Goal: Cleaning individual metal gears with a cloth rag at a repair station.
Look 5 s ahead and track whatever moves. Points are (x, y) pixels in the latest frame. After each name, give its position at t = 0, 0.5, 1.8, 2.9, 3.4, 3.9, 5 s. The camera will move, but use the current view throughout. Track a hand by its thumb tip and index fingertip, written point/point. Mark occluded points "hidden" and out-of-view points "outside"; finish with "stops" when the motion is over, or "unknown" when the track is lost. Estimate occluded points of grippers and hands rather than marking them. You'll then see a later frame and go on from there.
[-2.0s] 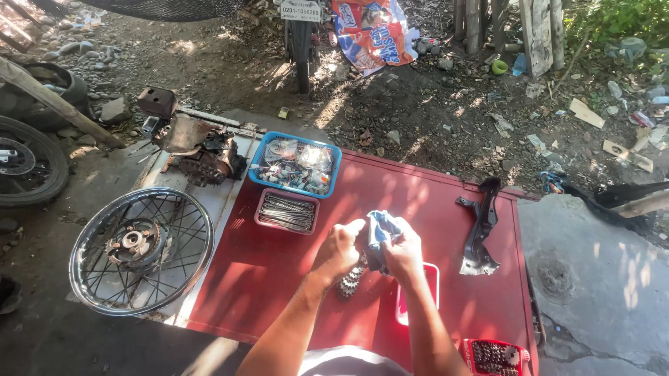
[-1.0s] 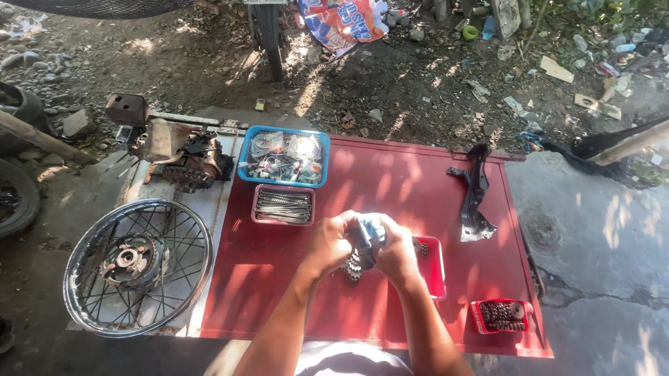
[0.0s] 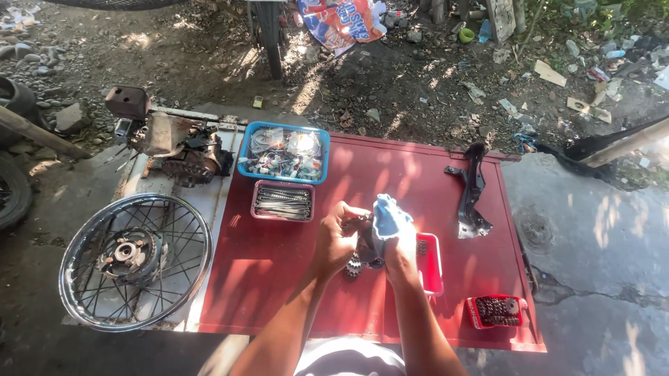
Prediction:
light blue cloth rag: (385, 221) (396, 221) (416, 207) (407, 218) (345, 227) (348, 205) (353, 241)
small metal gear: (359, 228) (371, 226) (403, 209) hidden hidden hidden hidden
left hand: (362, 226)/(367, 218) (376, 223)/(375, 218) (400, 204)/(407, 195) (373, 205)/(382, 212) (351, 203)/(374, 193) (337, 196)/(347, 190) (337, 205)/(363, 198)
right hand: (388, 208)/(384, 208) (385, 212)/(386, 203) (420, 198)/(412, 196) (401, 212)/(409, 205) (352, 237)/(354, 201) (353, 231)/(345, 215) (356, 227)/(362, 223)

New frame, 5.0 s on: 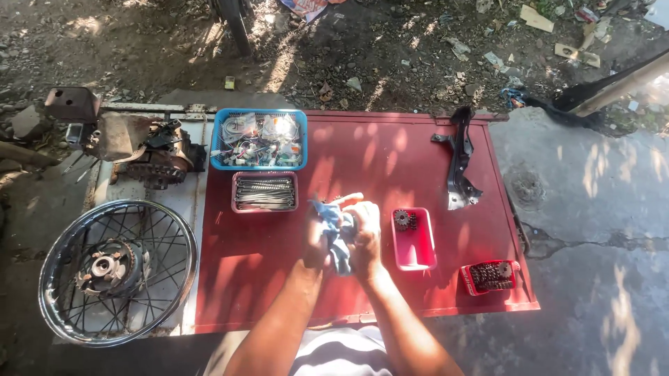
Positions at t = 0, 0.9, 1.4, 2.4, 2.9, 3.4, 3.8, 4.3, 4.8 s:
light blue cloth rag: (336, 232) (386, 275) (403, 273) (401, 285) (391, 275) (388, 272) (370, 276) (340, 274) (340, 279)
small metal gear: hidden hidden (401, 236) (404, 257) (394, 249) (389, 242) hidden hidden hidden
left hand: (316, 197)/(343, 184) (384, 206)/(397, 207) (400, 232)/(394, 221) (404, 262)/(405, 261) (393, 251)/(392, 250) (386, 258)/(386, 252) (374, 263)/(369, 259) (339, 265)/(328, 254) (338, 262)/(328, 251)
right hand: (338, 219)/(343, 215) (387, 233)/(384, 229) (407, 238)/(403, 238) (398, 262)/(401, 262) (389, 254)/(395, 254) (387, 250)/(393, 244) (374, 252)/(376, 249) (330, 255)/(339, 253) (335, 269)/(341, 258)

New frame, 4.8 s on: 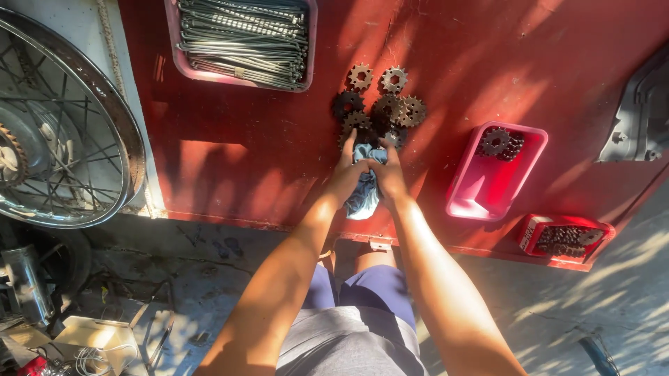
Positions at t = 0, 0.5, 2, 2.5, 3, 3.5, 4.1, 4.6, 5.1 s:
light blue cloth rag: (365, 183) (369, 214) outside hidden hidden outside hidden outside hidden
small metal gear: hidden (365, 166) (381, 291) outside outside hidden hidden hidden outside
left hand: (369, 162)/(358, 126) (378, 169)/(367, 157) (342, 322)/(358, 180) outside/(528, 349) unknown
right hand: (362, 160)/(377, 137) (380, 182)/(377, 169) outside unknown

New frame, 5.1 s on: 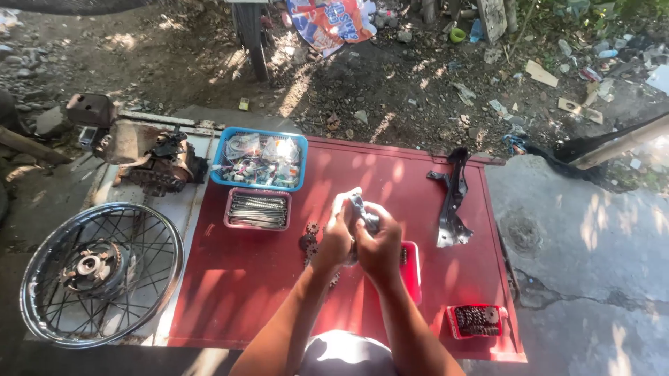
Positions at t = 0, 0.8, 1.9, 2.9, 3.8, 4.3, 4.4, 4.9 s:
light blue cloth rag: (363, 215) (367, 228) (371, 227) (377, 234) (356, 229) (338, 244) (347, 241) (302, 244)
small metal gear: (351, 216) hidden hidden (373, 215) (350, 228) (337, 235) (335, 236) (322, 238)
left hand: (356, 202)/(358, 192) (369, 225)/(358, 193) (375, 215)/(363, 192) (392, 234)/(379, 199) (349, 229)/(348, 207) (335, 230)/(333, 209) (339, 251)/(339, 222) (307, 240)/(310, 214)
right hand: (372, 214)/(370, 201) (366, 225)/(367, 207) (372, 217)/(374, 201) (397, 213)/(394, 203) (346, 243)/(354, 222) (331, 246)/(337, 229) (338, 237)/(346, 221) (313, 261)/(301, 230)

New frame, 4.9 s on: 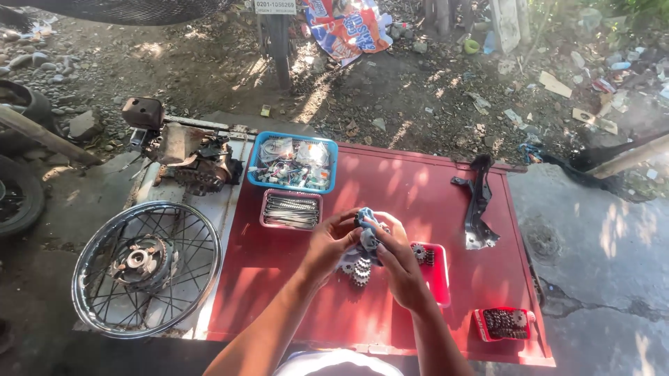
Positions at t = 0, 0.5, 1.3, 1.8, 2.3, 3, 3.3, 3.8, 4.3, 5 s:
light blue cloth rag: (366, 235) (366, 242) (393, 238) (407, 237) (413, 236) (428, 231) (421, 234) (428, 230) (420, 226) (419, 231)
left hand: (363, 234)/(362, 210) (366, 246)/(363, 219) (390, 239)/(384, 214) (412, 240)/(398, 211) (417, 232)/(406, 205) (427, 234)/(411, 200) (422, 229)/(407, 199) (425, 243)/(413, 216) (418, 237)/(407, 220) (415, 235)/(418, 227)
right hand: (378, 251)/(362, 223) (381, 245)/(379, 226) (382, 255)/(386, 238) (411, 232)/(411, 227) (416, 237)/(423, 240) (408, 227)/(422, 231) (415, 237)/(423, 237) (415, 234)/(417, 224) (431, 230)/(429, 211) (423, 237)/(419, 223)

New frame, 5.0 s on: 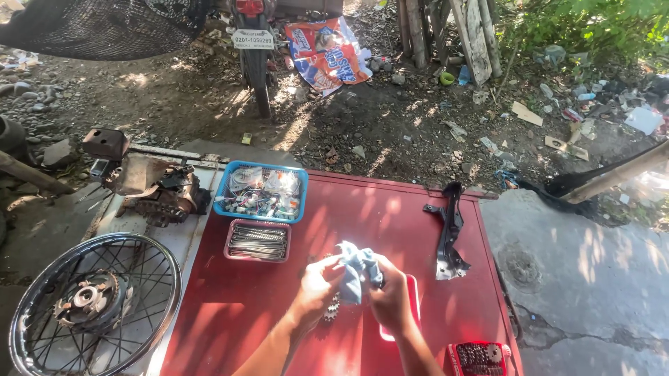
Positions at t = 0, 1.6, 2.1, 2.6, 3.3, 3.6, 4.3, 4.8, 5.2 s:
light blue cloth rag: (356, 268) (359, 263) (362, 268) (355, 273) (354, 268) (353, 270) (341, 282) (309, 313) (310, 319)
right hand: (361, 276)/(357, 260) (356, 278)/(350, 255) (357, 272)/(356, 257) (358, 276)/(352, 265) (352, 276)/(358, 257) (356, 277)/(349, 258) (334, 284)/(334, 267) (326, 311)/(318, 286) (336, 316)/(328, 286)

